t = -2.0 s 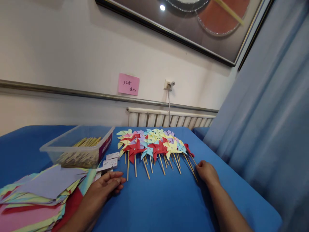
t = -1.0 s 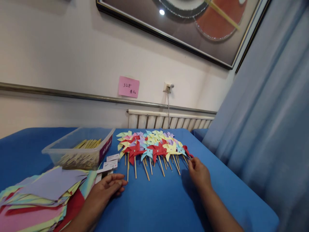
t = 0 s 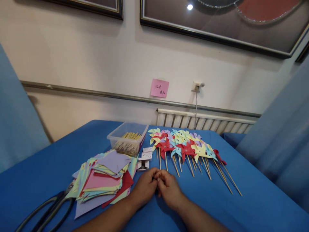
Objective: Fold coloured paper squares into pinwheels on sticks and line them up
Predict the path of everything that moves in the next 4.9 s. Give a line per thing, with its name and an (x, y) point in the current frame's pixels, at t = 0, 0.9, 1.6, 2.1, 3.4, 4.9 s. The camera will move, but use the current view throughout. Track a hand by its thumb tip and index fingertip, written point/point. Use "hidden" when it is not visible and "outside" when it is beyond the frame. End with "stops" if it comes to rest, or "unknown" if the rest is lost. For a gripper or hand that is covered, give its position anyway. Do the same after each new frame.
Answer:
lavender paper square: (114, 162) (120, 159) (123, 159) (122, 158) (161, 168) (157, 167)
left hand: (156, 184)/(163, 180) (125, 164)/(124, 157) (124, 163)/(121, 157) (122, 164)/(121, 162) (148, 170)/(147, 158) (145, 168)/(148, 158)
right hand: (157, 178)/(155, 180) (155, 186)/(150, 185) (154, 192)/(147, 191) (154, 193)/(148, 193) (165, 167)/(161, 162) (162, 170)/(161, 171)

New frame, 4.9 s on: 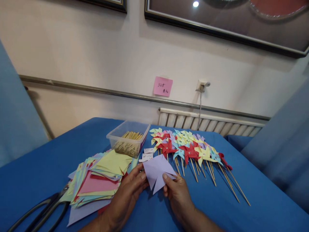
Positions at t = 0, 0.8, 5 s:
lavender paper square: (159, 171) (155, 174) (151, 169)
left hand: (146, 173)/(149, 160) (149, 181)/(153, 166) (147, 173)/(148, 163)
right hand: (164, 174)/(163, 175) (162, 177)/(157, 180) unknown

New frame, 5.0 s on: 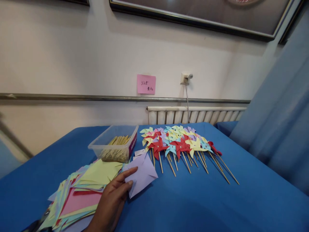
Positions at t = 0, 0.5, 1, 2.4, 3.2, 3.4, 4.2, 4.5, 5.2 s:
lavender paper square: (141, 174) (138, 172) (138, 173) (145, 174) (144, 175) (143, 176) (144, 180) (144, 182) (144, 182)
left hand: (135, 181)/(137, 168) (133, 179)/(135, 166) (125, 177)/(133, 167) (137, 186)/(141, 171) (139, 188)/(134, 164) (138, 184)/(130, 164) (143, 185)/(136, 168) (145, 187)/(138, 168) (146, 187)/(138, 169)

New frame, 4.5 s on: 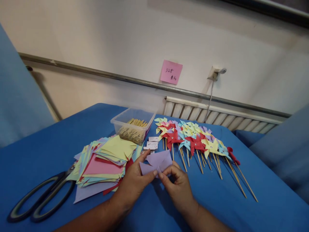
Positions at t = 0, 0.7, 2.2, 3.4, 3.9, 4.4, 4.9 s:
lavender paper square: (157, 164) (157, 165) (167, 169) (150, 164) (154, 169) (158, 170) (158, 170)
left hand: (160, 169)/(152, 150) (159, 169)/(152, 151) (162, 175)/(164, 172) (151, 163)/(154, 159) (156, 169)/(159, 166) (160, 172)/(159, 171) (160, 172)/(160, 172)
right hand: (160, 174)/(163, 181) (160, 174)/(163, 182) (169, 165)/(171, 160) (160, 186)/(160, 167) (161, 177)/(161, 183) (162, 176)/(165, 181) (162, 175)/(166, 181)

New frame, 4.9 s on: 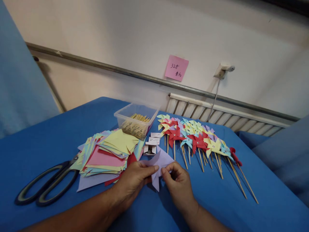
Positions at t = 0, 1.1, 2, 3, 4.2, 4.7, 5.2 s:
lavender paper square: (159, 165) (156, 166) (166, 166) (154, 161) (158, 167) stops
left hand: (161, 167)/(160, 167) (160, 169)/(162, 165) (165, 171)/(164, 166) (153, 159)/(155, 152) (159, 168)/(159, 165) stops
right hand: (162, 170)/(166, 176) (168, 165)/(174, 155) (167, 163)/(170, 159) (164, 177)/(161, 166) (161, 171)/(165, 178) stops

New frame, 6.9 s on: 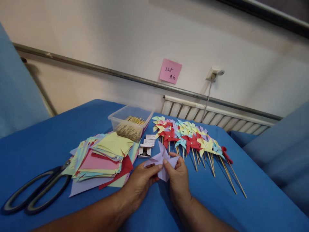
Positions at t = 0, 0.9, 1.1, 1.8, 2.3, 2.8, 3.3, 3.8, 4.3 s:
lavender paper square: (163, 162) (160, 160) (160, 161) (161, 163) (163, 165) (164, 165) (164, 166) (163, 169) (165, 174)
left hand: (163, 165)/(163, 160) (161, 158)/(161, 155) (159, 159)/(160, 154) (161, 161)/(162, 159) (165, 165)/(165, 164) (165, 166)/(165, 165) (165, 166)/(166, 164) (166, 169)/(167, 165) (169, 173)/(168, 167)
right hand: (165, 160)/(170, 155) (169, 157)/(168, 154) (173, 162)/(172, 153) (167, 173)/(166, 174) (168, 169)/(170, 174) (167, 169)/(169, 174) (167, 169)/(170, 174) (171, 168)/(173, 160) (167, 174)/(170, 166)

